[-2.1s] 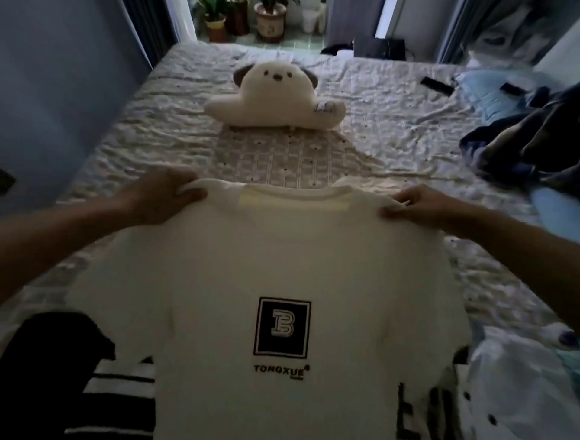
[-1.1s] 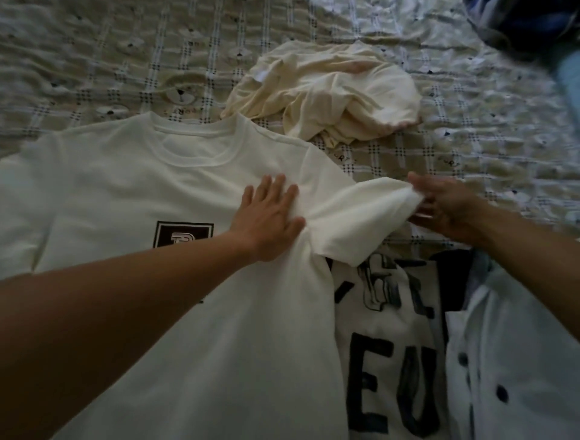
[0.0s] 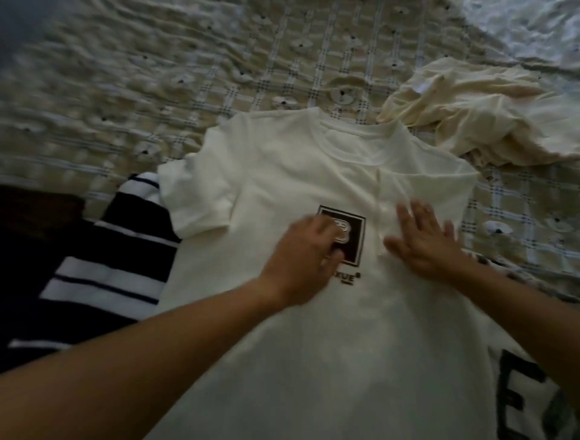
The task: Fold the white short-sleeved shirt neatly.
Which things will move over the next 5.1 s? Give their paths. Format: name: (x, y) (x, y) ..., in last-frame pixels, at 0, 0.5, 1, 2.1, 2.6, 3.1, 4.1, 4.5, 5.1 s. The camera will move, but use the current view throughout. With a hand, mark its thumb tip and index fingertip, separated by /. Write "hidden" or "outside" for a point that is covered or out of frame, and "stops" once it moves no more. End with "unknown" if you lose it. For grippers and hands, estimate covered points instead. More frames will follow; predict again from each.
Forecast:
white short-sleeved shirt: (331, 313) (306, 291) (300, 281) (326, 287) (329, 242) (331, 310) (309, 321) (330, 323) (320, 315)
left hand: (341, 253)/(340, 238) (192, 168)/(171, 171) (172, 120)/(173, 128) (295, 172)/(292, 107) (293, 70)/(288, 51) (217, 284)/(223, 280) (251, 195)/(235, 190) (330, 294)/(331, 254) (355, 424)/(346, 369)
right hand: (385, 234)/(402, 203) (240, 190)/(249, 157) (228, 190)/(249, 154) (419, 197)/(442, 145) unknown

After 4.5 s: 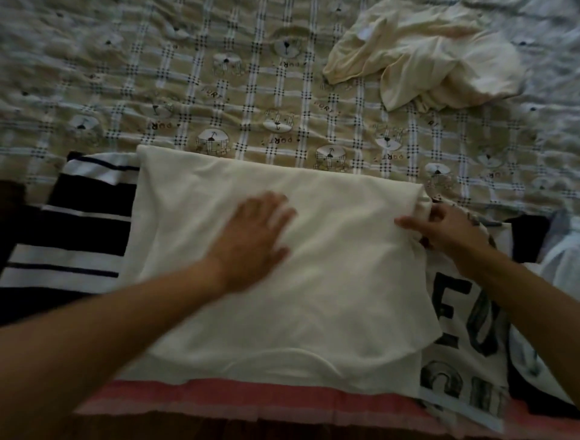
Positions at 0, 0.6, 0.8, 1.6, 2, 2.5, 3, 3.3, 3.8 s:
white short-sleeved shirt: (290, 272) (280, 266) (261, 277) (176, 272) (189, 274) (199, 272) (490, 280) (450, 302) (442, 304)
left hand: (286, 246)/(285, 210) (316, 349)/(309, 309) (259, 248)/(271, 261) (140, 273)/(141, 270) (144, 279)/(124, 268) (170, 301)/(159, 245) (440, 272)/(436, 196) (403, 328)/(399, 284) (446, 279)/(438, 229)
right hand: (394, 216)/(409, 210) (376, 295)/(389, 250) (306, 270)/(321, 216) (208, 199)/(215, 153) (208, 155)/(222, 135) (231, 316)/(235, 268) (552, 312)/outside (517, 383)/(538, 327) (457, 301)/(483, 267)

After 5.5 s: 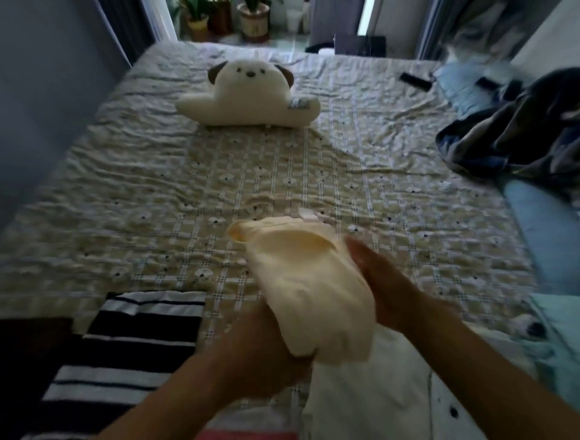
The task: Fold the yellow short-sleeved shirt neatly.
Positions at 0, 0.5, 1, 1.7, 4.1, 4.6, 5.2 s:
yellow short-sleeved shirt: hidden (342, 119) hidden hidden hidden (280, 300) (279, 296)

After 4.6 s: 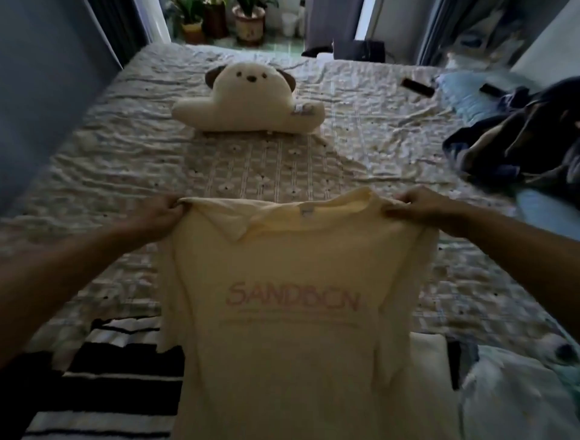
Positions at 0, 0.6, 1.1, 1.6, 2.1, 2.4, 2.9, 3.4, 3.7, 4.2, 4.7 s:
yellow short-sleeved shirt: (290, 327) (287, 305) (296, 305) (312, 313) (326, 315) (328, 317) (302, 309) (313, 297) (306, 316) (305, 315) (306, 307)
left hand: (187, 198)/(196, 204) (237, 212)/(227, 223) (315, 245)/(314, 235) (372, 273)/(370, 250) (393, 275)/(383, 248) (398, 278)/(387, 249) (396, 303)/(394, 277) (361, 249)/(367, 264) (347, 254)/(343, 265) (365, 283)/(355, 283) (348, 265)/(344, 254)
right hand: (374, 207)/(384, 220) (336, 226)/(344, 232) (388, 305)/(379, 300) (388, 311)/(392, 319) (468, 270)/(466, 271) (454, 288)/(449, 283) (448, 297)/(445, 273) (399, 229)/(396, 246) (375, 276)/(374, 271) (377, 297)/(387, 279) (370, 330)/(371, 322)

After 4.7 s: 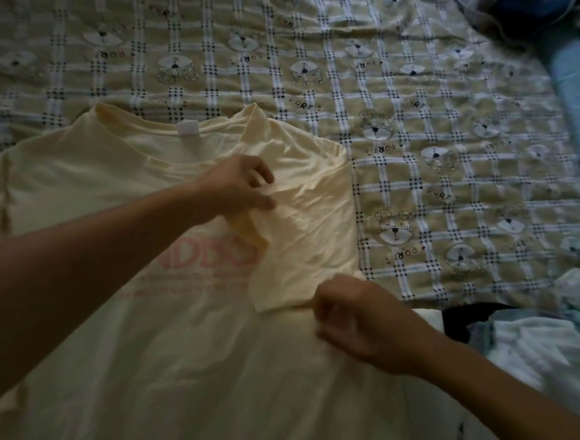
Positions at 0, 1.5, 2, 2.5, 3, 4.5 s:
yellow short-sleeved shirt: (195, 304) (147, 306) (122, 310) outside (189, 314) outside
left hand: (280, 204)/(275, 184) outside outside outside (104, 285)/(96, 232) outside
right hand: (317, 330)/(319, 319) (4, 274)/(33, 215) outside/(3, 224) outside/(6, 196) (101, 241)/(136, 177) outside

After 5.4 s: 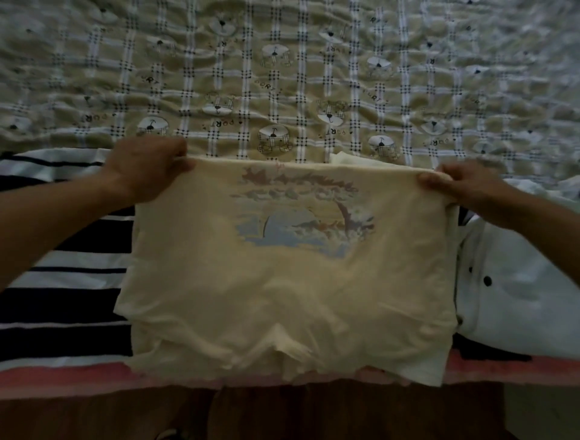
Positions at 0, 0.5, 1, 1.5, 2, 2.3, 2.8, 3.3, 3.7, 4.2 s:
yellow short-sleeved shirt: (290, 268) (289, 267) (245, 278) (197, 275) (214, 270) (223, 263) (211, 260) (208, 277) (218, 268) (216, 266)
left hand: (190, 158)/(177, 157) (333, 343)/(345, 297) (241, 246)/(256, 248) (174, 217)/(155, 207) (167, 174)/(168, 169) (161, 170)/(145, 153) (178, 316)/(198, 310) (183, 224)/(178, 199) (156, 141)/(153, 156) (196, 177)/(175, 164)
right hand: (415, 176)/(424, 188) (410, 207)/(400, 203) (296, 280)/(314, 205) (207, 310)/(231, 258) (257, 208)/(257, 190) (277, 172)/(287, 151) (227, 365)/(226, 337) (248, 208)/(251, 179) (258, 162)/(265, 171) (269, 181)/(301, 171)

